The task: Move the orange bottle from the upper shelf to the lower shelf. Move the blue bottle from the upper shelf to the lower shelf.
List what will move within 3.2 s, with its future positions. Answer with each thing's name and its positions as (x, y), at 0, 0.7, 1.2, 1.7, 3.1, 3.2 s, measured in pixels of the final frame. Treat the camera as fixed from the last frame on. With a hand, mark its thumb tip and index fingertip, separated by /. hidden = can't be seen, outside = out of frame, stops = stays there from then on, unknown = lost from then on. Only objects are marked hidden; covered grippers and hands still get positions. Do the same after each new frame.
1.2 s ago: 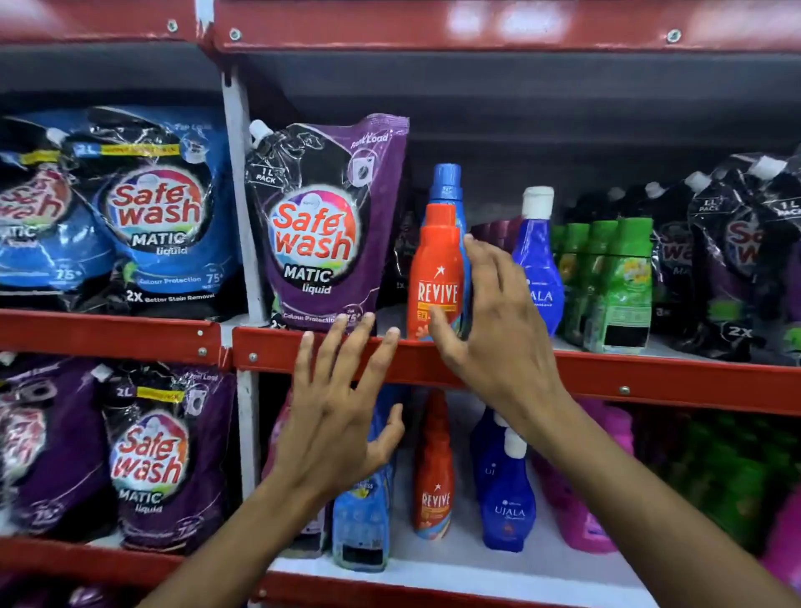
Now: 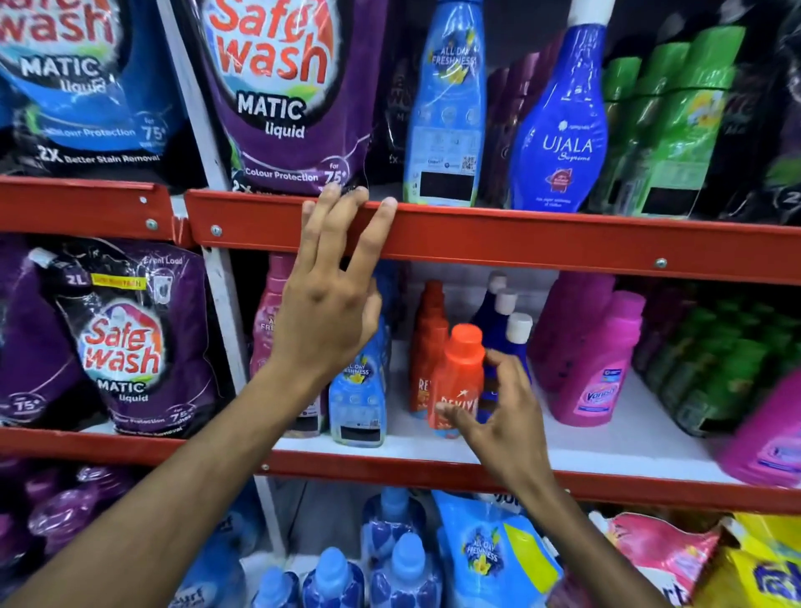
orange Revive bottle: (458, 380) (441, 405) (450, 405) stops
dark blue Ujala bottle: (561, 125) (561, 125) (561, 125) (557, 111) (513, 401) (512, 401)
left hand: (359, 277)/(377, 196) (379, 288)/(380, 198) (459, 282)/(458, 175) (450, 290)/(465, 192) (449, 281)/(457, 193) (452, 284)/(458, 195)
right hand: (434, 405)/(474, 356) (426, 424)/(460, 365) (571, 182)/(612, 140) (505, 158)/(606, 72) (482, 430)/(536, 389) (480, 430)/(535, 387)

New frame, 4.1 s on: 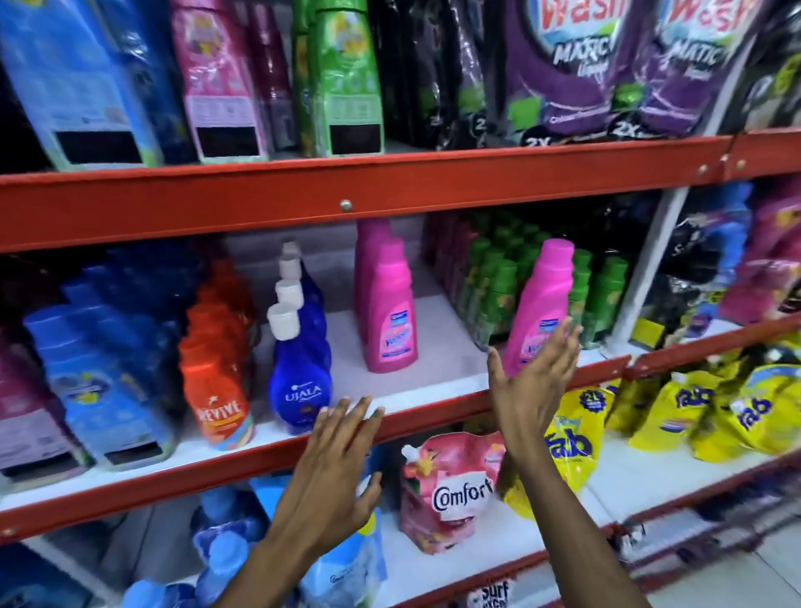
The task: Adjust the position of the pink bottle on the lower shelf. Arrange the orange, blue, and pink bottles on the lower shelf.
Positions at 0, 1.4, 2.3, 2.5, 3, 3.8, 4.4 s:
pink Vanish bottle: (541, 311) (407, 328) stops
left hand: (377, 484)/(379, 411) (352, 474)/(358, 410) (209, 441)/(177, 407) (217, 435)/(194, 407) (217, 434)/(200, 422) (274, 425)/(256, 394) (284, 415)/(279, 389)
right hand: (491, 349)/(569, 323) (374, 376)/(433, 347) (243, 431)/(241, 396) (247, 426)/(239, 398) (241, 423)/(232, 400) (332, 401)/(329, 380) (332, 404)/(329, 370)

